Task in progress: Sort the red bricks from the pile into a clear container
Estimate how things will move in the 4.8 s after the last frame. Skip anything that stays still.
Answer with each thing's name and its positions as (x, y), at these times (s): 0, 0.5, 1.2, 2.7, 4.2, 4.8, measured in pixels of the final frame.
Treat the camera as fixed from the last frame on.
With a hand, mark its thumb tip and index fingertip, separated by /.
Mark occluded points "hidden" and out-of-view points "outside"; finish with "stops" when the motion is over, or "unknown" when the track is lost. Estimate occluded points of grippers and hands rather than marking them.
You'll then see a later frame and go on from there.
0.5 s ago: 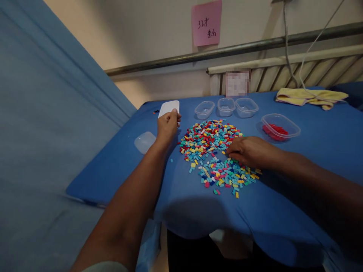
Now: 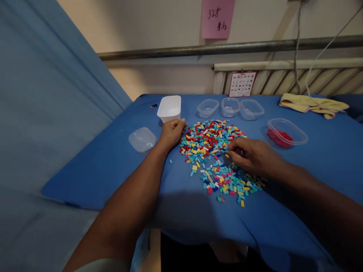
pile of small multicolored bricks: (218, 157) (218, 157) (218, 157) (214, 151) (220, 155) (220, 155)
right hand: (230, 154)/(229, 155) (209, 155)/(207, 158) (222, 153)/(218, 152) (214, 177)/(206, 157) (267, 129)/(260, 126) (240, 155)/(231, 154)

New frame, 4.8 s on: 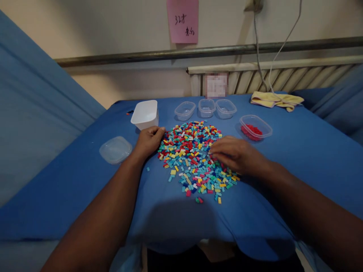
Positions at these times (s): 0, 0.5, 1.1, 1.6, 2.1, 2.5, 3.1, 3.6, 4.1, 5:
small red brick: hidden (211, 155) (239, 124) hidden hidden hidden hidden hidden hidden hidden
right hand: (215, 156)/(208, 157) (215, 159)/(210, 161) (241, 127)/(236, 127) (224, 141)/(220, 138) (197, 165)/(190, 165) (249, 121)/(245, 114) (201, 159)/(191, 158) (202, 159)/(197, 159) (203, 159)/(202, 161) (200, 159)/(193, 162)

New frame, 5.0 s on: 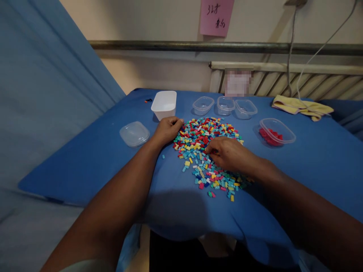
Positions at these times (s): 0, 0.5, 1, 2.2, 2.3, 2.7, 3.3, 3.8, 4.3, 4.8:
right hand: (214, 153)/(206, 155) (210, 153)/(201, 156) (214, 154)/(206, 156) (215, 155)/(211, 158) (215, 155)/(210, 157) (215, 155)/(209, 156) (217, 157)/(209, 159) (215, 157)/(208, 161) (279, 123)/(274, 122) (208, 146)/(203, 148)

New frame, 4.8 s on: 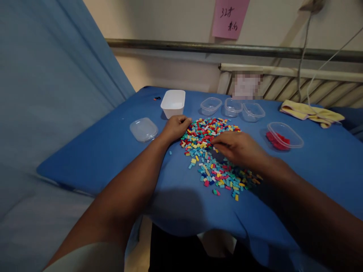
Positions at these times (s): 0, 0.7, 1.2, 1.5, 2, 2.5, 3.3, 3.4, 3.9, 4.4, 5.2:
pile of small multicolored bricks: (218, 154) (218, 154) (218, 154) (218, 154) (217, 155) (211, 151) stops
left hand: (192, 119)/(188, 128) (191, 119)/(188, 128) (190, 118)/(186, 125) (208, 136)/(207, 137) (210, 135)/(210, 127) (220, 137)/(217, 124) (221, 150)/(213, 133) (215, 149)/(208, 132) (215, 168)/(208, 150) (201, 169)/(200, 157) (214, 180)/(210, 160)
right hand: (215, 145)/(210, 147) (209, 153)/(203, 152) (289, 130)/(282, 125) (239, 147)/(229, 144) (242, 141)/(235, 136) (231, 154)/(225, 152) (226, 157)/(216, 145) (227, 157)/(217, 147) (233, 179)/(220, 160) (230, 176)/(223, 154) (227, 188)/(220, 160)

